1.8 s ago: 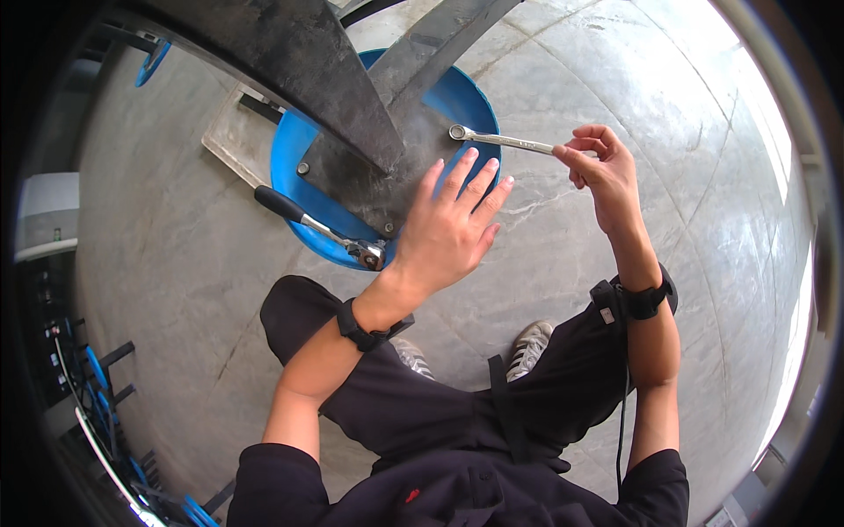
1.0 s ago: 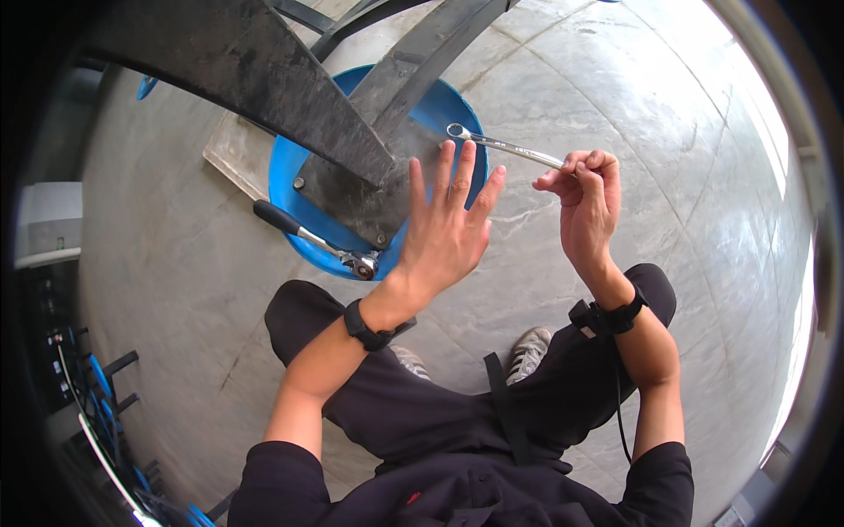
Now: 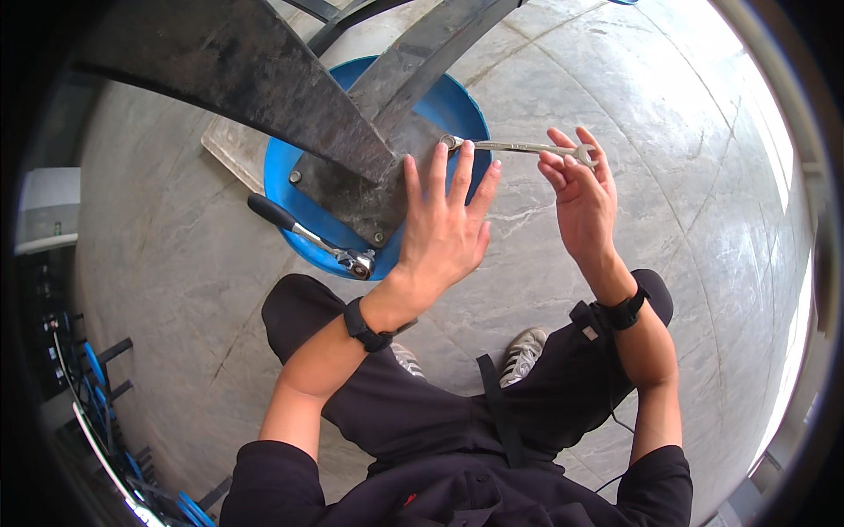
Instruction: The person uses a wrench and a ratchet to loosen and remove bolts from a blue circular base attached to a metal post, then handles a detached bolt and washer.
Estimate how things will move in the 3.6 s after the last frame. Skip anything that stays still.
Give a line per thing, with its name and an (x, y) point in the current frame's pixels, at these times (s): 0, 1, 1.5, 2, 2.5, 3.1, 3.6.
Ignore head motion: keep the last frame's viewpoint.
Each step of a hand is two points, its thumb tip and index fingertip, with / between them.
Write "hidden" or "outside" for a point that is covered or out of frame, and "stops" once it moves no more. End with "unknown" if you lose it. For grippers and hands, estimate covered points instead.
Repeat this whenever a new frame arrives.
silver combination wrench: (522, 149) (534, 159) (518, 166) (504, 190) (495, 93) (489, 102) (557, 139)
left hand: (483, 225)/(498, 164) (479, 218)/(475, 155) (480, 218)/(472, 159) (476, 221)/(472, 171) (495, 220)/(487, 177) (460, 225)/(465, 187) (470, 208)/(468, 171)
right hand: (570, 144)/(573, 117) (559, 155)/(550, 156) (535, 166)/(524, 164) (533, 193)/(513, 184) (513, 76)/(511, 95) (512, 80)/(497, 93) (578, 136)/(565, 139)

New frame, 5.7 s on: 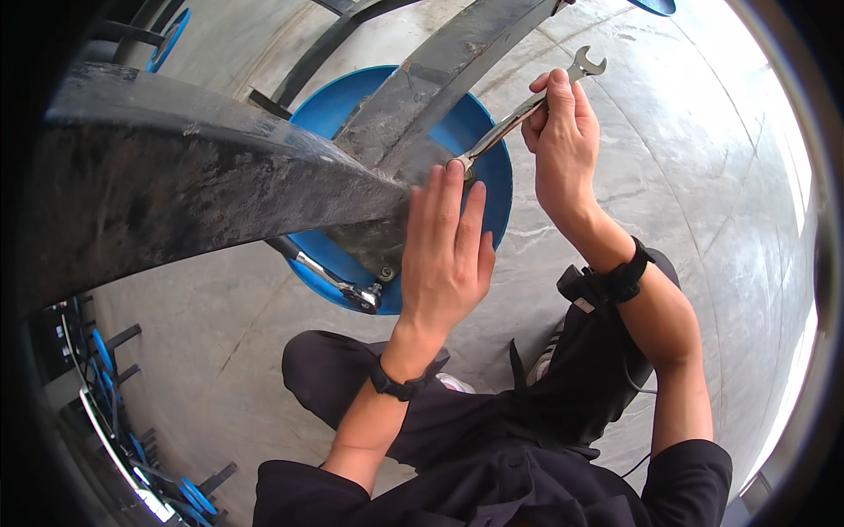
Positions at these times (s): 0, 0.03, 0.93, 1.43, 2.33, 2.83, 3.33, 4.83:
silver combination wrench: (527, 111) (531, 112) (545, 217) (538, 228) (515, 113) (546, 152) (545, 210) (527, 122)
left hand: (482, 238)/(480, 188) (483, 239)/(482, 188) (485, 243)/(479, 186) (487, 238)/(480, 176) (484, 236)/(485, 185) (484, 237)/(485, 188) (486, 239)/(491, 183) (498, 238)/(506, 182)
right hand: (568, 77)/(536, 96) (570, 85)/(541, 102) (574, 239)/(566, 225) (558, 254)/(553, 233) (515, 88)/(501, 112) (566, 140)/(541, 145) (559, 209)/(539, 206) (553, 103)/(539, 110)

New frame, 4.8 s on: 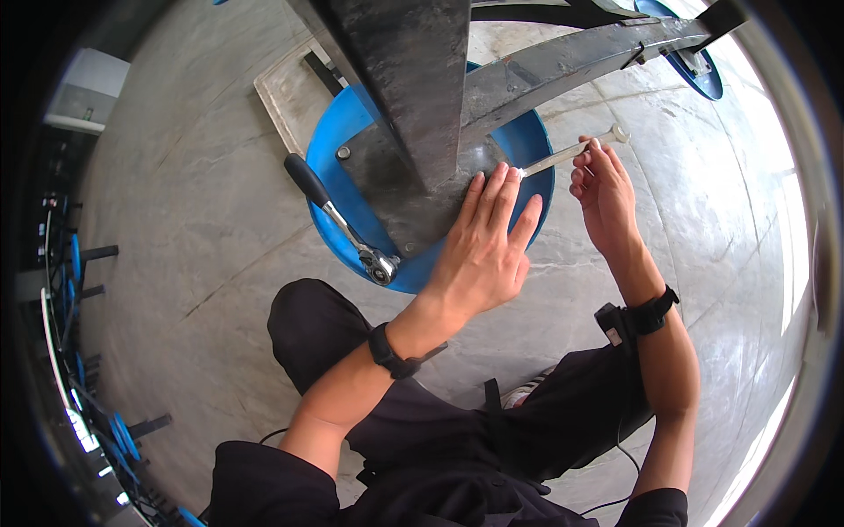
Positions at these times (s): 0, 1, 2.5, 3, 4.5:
silver combination wrench: (570, 153) (573, 232) (559, 242) (569, 147) (549, 257)
left hand: (518, 247)/(542, 195) (518, 241)/(532, 196) (498, 230)/(515, 197) (498, 228)/(519, 197) (505, 239)/(518, 194)
right hand: (597, 143)/(583, 145) (593, 243)/(575, 229) (569, 259)/(556, 248) (589, 131)/(572, 135) (550, 264)/(560, 260)

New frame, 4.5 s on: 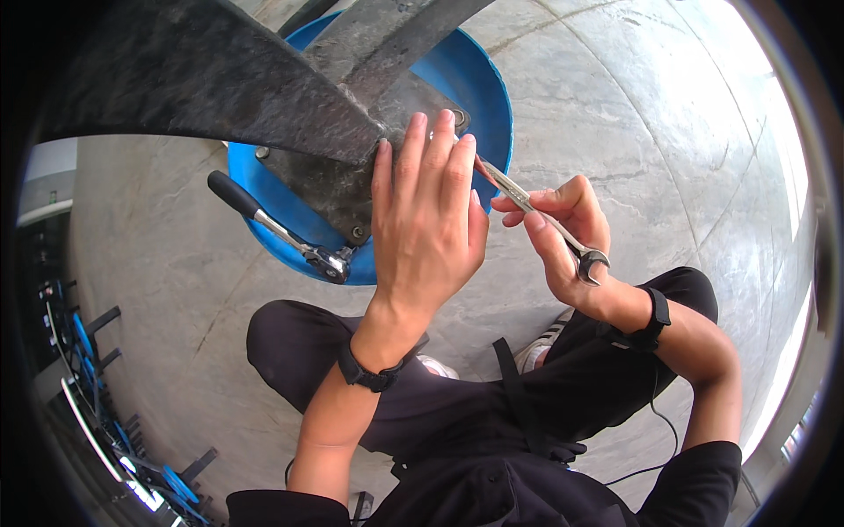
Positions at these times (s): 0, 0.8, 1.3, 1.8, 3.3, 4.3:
silver combination wrench: (526, 204) (527, 188) (509, 63) (514, 39) (508, 58) (539, 181)
left hand: (467, 194)/(468, 137) (468, 189)/(469, 128) (466, 187)/(472, 147) (474, 192)/(486, 162) (471, 184)/(472, 162) (467, 190)/(464, 157)
right hand: (529, 212)/(540, 204) (536, 195)/(546, 187) (519, 41)/(499, 48) (555, 23)/(528, 33) (515, 30)/(499, 43) (541, 192)/(552, 192)

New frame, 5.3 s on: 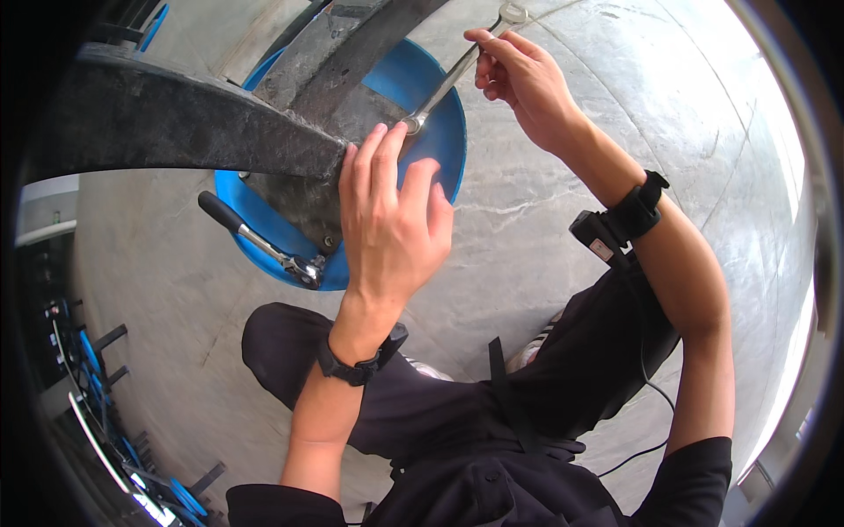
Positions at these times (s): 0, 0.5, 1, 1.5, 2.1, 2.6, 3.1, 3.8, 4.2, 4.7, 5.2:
silver combination wrench: (466, 62) (480, 72) (497, 159) (493, 88) (476, 62) (503, 159) (502, 155) (438, 54) (488, 83) (502, 147) (460, 70)
left hand: (433, 191)/(433, 169) (427, 197)/(426, 165) (430, 195)/(424, 160) (429, 195)/(430, 165) (440, 215)/(443, 210) (432, 192)/(427, 145) (436, 194)/(433, 146) (436, 197)/(442, 167) (426, 198)/(423, 161) (426, 197)/(426, 179) (432, 197)/(434, 181)
right hand: (479, 38)/(458, 52) (510, 62)/(505, 74) (501, 172)/(513, 167) (495, 76)/(480, 71) (508, 44)/(494, 53) (495, 170)/(521, 163) (515, 136)/(519, 158) (452, 29)/(431, 46) (501, 88)/(495, 91) (504, 140)/(485, 150) (464, 62)/(441, 62)

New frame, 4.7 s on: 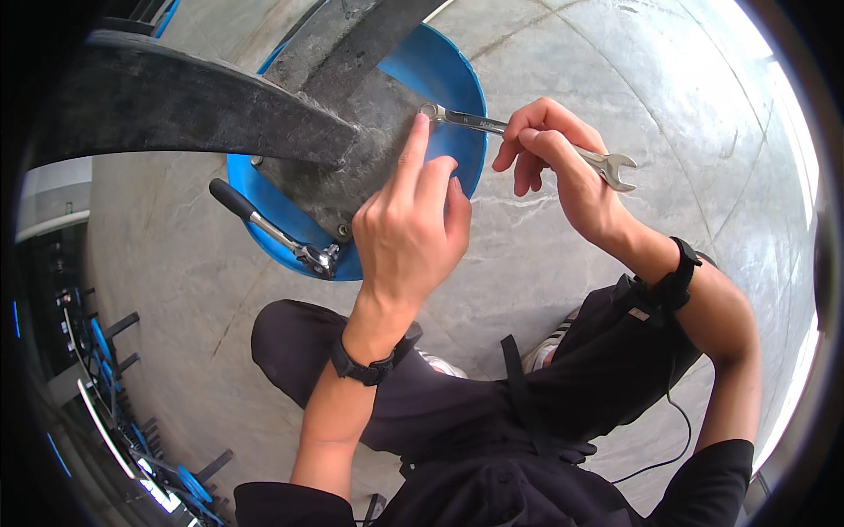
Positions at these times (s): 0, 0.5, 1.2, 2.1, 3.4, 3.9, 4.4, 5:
silver combination wrench: (527, 134) (482, 53) (528, 68) (556, 67) (617, 132) (610, 157) (584, 158) (555, 165)
steel hex bolt: (429, 115) (424, 110) (435, 111) (436, 111) hidden hidden (444, 197) (444, 197)
left hand: (446, 184)/(446, 165) (452, 185)/(455, 168) (439, 179)/(441, 150) (426, 119)/(432, 98) (420, 144)/(413, 141) (441, 192)/(440, 183) (318, 197)/(321, 178) (227, 238)/(239, 280)
right hand: (530, 127)/(510, 137) (487, 45)/(462, 45) (549, 57)/(524, 67) (576, 56)/(545, 65) (642, 124)/(614, 131) (638, 146)/(610, 150) (615, 143)/(592, 149) (588, 148)/(563, 157)

